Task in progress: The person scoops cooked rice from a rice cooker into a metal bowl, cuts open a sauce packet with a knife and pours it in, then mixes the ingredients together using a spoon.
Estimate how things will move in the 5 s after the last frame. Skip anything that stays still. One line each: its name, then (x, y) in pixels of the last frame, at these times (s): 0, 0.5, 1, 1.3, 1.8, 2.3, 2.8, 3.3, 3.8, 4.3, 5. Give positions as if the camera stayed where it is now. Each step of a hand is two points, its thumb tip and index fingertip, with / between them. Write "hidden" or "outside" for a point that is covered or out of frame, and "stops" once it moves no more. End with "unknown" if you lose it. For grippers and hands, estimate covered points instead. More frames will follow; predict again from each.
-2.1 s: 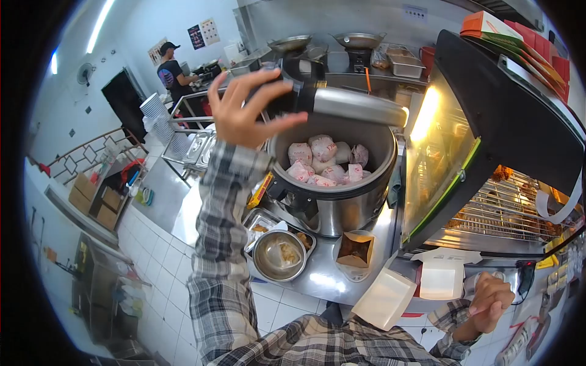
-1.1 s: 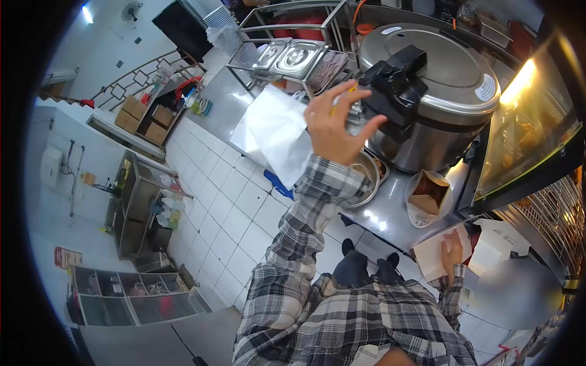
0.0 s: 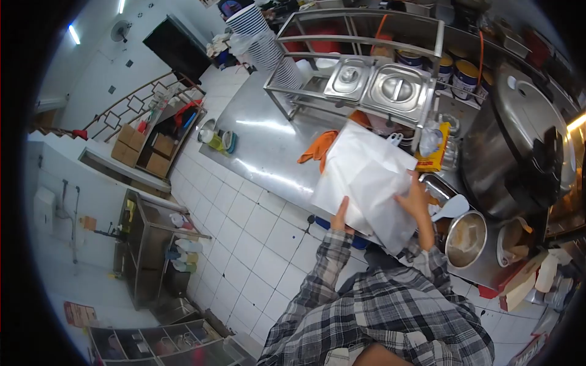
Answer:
stack of white paper sheets: (353, 174) (329, 173) (272, 155) (280, 155) (276, 149) stops
loose white paper sheet: (385, 199) (374, 127) (235, 134) (273, 155) stops
steel bowl with green rice: hidden (375, 171) (375, 171) (375, 171) (369, 175) (375, 176) (401, 220) (372, 186) stops
pale blue-white rice paddle: hidden (374, 162) (374, 162) (374, 162) (374, 162) (383, 164) (414, 211) (375, 175) (386, 175) stops
steel bowl with orange rice: hidden hidden (360, 179) (360, 179) (360, 179) (360, 179) (351, 182) (312, 178) (311, 176) (311, 176) (306, 175)
white rice paddle: hidden hidden hidden hidden hidden hidden (371, 173) (330, 166) (325, 163) stops
small black bowl: hidden hidden hidden hidden hidden hidden (342, 179) (305, 178) (291, 164) (315, 134) (247, 197)
left hand: (346, 199)/(349, 197) (317, 185)/(314, 178) (251, 158)/(257, 160) (259, 165)/(255, 174) (249, 163)/(229, 163) (289, 163)/(288, 156) (325, 178)/(327, 168) (291, 176)/(286, 164) (287, 155)/(285, 155) (306, 132)/(304, 133) (240, 192)/(240, 193)
right hand: (398, 197)/(411, 173) (352, 164)/(354, 149) (212, 164)/(217, 144) (253, 169)/(264, 160) (395, 175)/(406, 170) (401, 183)/(406, 180) (427, 233)/(431, 231) (400, 182)/(404, 176) (350, 155)/(354, 153) (345, 180)/(349, 177) (328, 177)/(336, 171)

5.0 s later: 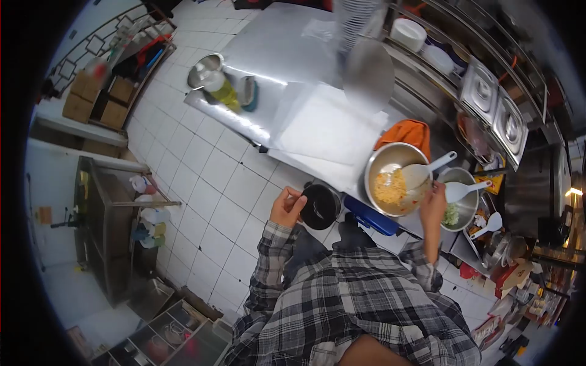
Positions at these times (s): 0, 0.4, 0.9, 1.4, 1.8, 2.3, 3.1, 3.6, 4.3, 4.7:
steel bowl with orange rice: (398, 178) (408, 178) (209, 173) (244, 169) (240, 161) stops
white rice paddle: (421, 172) (430, 179) (229, 151) (253, 160) (246, 154) stops
small black bowl: (319, 206) (193, 194) (163, 180) (203, 160) (210, 155) (211, 152) (252, 140) (257, 138) (276, 122) (275, 130)
white rice cooker lid: hidden (280, 133) (280, 133) (280, 133) (280, 133) (292, 123) (281, 133) stops
left hand: (304, 198)/(300, 197) (182, 194)/(182, 195) (152, 186)/(157, 187) (197, 164)/(198, 167) (207, 159)/(205, 161) (207, 155)/(206, 158) (244, 141)/(244, 136) (249, 137)/(250, 133) (260, 138)/(266, 142) (260, 138)/(267, 139)
right hand: (428, 189)/(435, 183) (418, 203)/(428, 205) (232, 157)/(232, 151) (252, 163)/(257, 155) (243, 159)/(245, 153) (292, 123)/(297, 113) (265, 122)/(267, 119) (262, 130)/(262, 129) (279, 127)/(276, 118) (277, 135)/(276, 126)

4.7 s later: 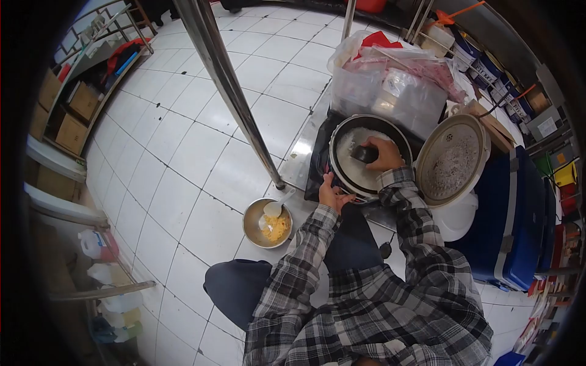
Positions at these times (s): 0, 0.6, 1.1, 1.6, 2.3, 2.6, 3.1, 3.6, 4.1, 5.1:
steel bowl with orange rice: (267, 222) (267, 222) (266, 222) (278, 216) (273, 225) stops
white rice paddle: (276, 208) (276, 208) (275, 206) (300, 191) (278, 208) (283, 204) stops
small black bowl: (364, 154) (359, 172) (368, 152) (282, 216) (374, 135) (369, 138) (354, 156) (357, 165) (365, 161) (360, 168)
left hand: (326, 172)/(333, 175) (315, 175)/(332, 175) (266, 238)/(257, 233) (272, 239)/(256, 234) (278, 243)/(261, 242) (281, 207)/(270, 199) (330, 187)/(330, 163) (328, 187)/(330, 165) (332, 190)/(334, 170) (334, 189)/(333, 170)
right hand: (369, 164)/(366, 145) (368, 170)/(361, 158) (377, 143)/(377, 139) (298, 225)/(278, 215) (369, 146)/(381, 125) (364, 146)/(376, 130) (353, 162)/(354, 151) (360, 157)/(356, 150) (364, 166)/(362, 157) (355, 165)/(354, 161)

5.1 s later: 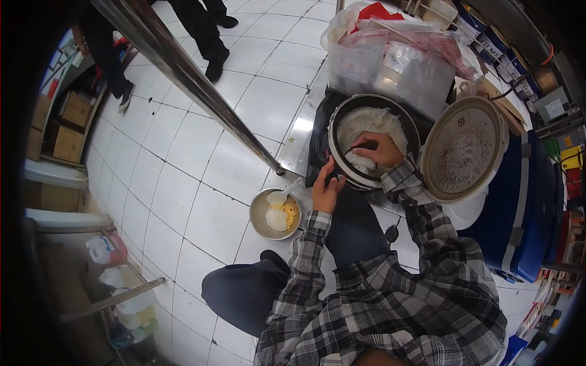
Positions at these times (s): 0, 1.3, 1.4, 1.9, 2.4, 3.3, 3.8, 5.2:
steel bowl with orange rice: (275, 214) (286, 198) (290, 198) (292, 197) (238, 224) (91, 326) hidden hidden
white rice paddle: (280, 196) (335, 172) (319, 178) (321, 180) (270, 198) outside hidden hidden
small black bowl: (363, 156) (285, 199) (284, 205) (521, 144) (435, 141) hidden hidden hidden
white rice cooker lid: (464, 148) (464, 148) (464, 148) (465, 155) (383, 143) hidden hidden hidden
left hand: (335, 179)/(333, 158) (265, 221)/(260, 212) (264, 221)/(262, 212) (262, 220)/(260, 211) (208, 253)/(206, 241) unknown
right hand: (357, 152)/(356, 148) (298, 213)/(289, 199) (297, 224)/(284, 215) (505, 171)/(537, 161) (438, 167)/(456, 131) (435, 267)/(438, 250) unknown

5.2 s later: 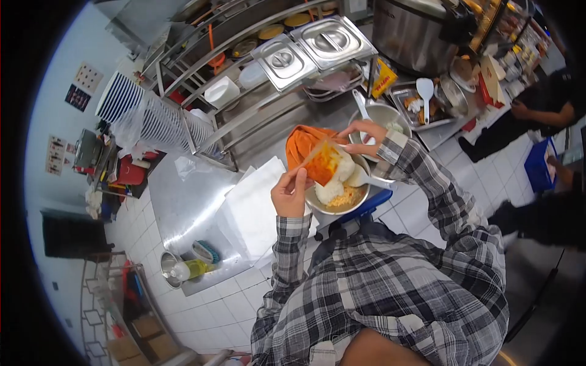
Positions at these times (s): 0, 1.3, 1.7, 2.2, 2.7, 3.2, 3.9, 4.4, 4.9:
white rice paddle: (363, 178) (304, 195) (312, 193) (315, 192) (317, 189) (309, 188) (300, 183) (293, 187) (299, 186)
orange sauce packet: (322, 162) (302, 186) (302, 189) (300, 189) (302, 190) (299, 192) (293, 193) stops
left hand: (303, 172)/(305, 167) (301, 197)/(297, 200) (301, 199)/(298, 203) (300, 198)/(296, 202) (300, 199)/(296, 203) (299, 201)/(294, 205) (296, 202)/(291, 205) (293, 201)/(289, 204) (291, 199)/(293, 204)
right hand: (351, 150)/(350, 141) (318, 191)/(310, 193) (327, 181)/(315, 182) (318, 185)/(306, 187) (327, 181)/(313, 180) (323, 180)/(309, 177) (306, 172)/(295, 172) (300, 171)/(288, 174) (313, 169)/(301, 170)

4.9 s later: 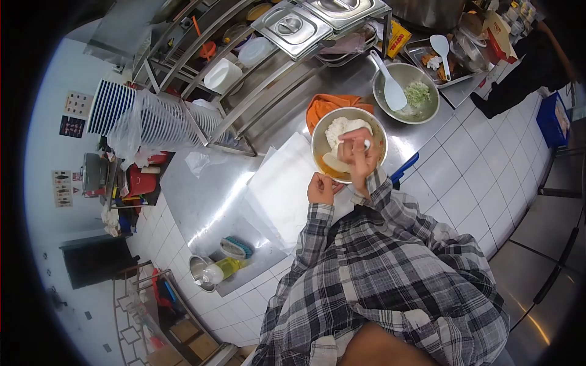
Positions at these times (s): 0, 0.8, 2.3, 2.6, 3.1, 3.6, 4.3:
white rice paddle: (341, 159) (336, 155) (425, 122) (425, 115) (357, 141) (340, 153) (339, 155)
orange sauce packet: (329, 167) (330, 168) (349, 59) (326, 94) (327, 87) stops
left hand: (327, 174)/(330, 178) (327, 176)/(334, 178) (337, 67)/(339, 67) (317, 92)/(316, 103) (314, 162)/(309, 149) (340, 177)/(323, 169) (347, 175)/(331, 169)
right hand: (356, 139)/(342, 142) (338, 140)/(327, 144) (458, 105)/(444, 105) (462, 100)/(446, 99) (373, 103)/(364, 123) (355, 132)/(346, 151) (362, 155)/(351, 170)

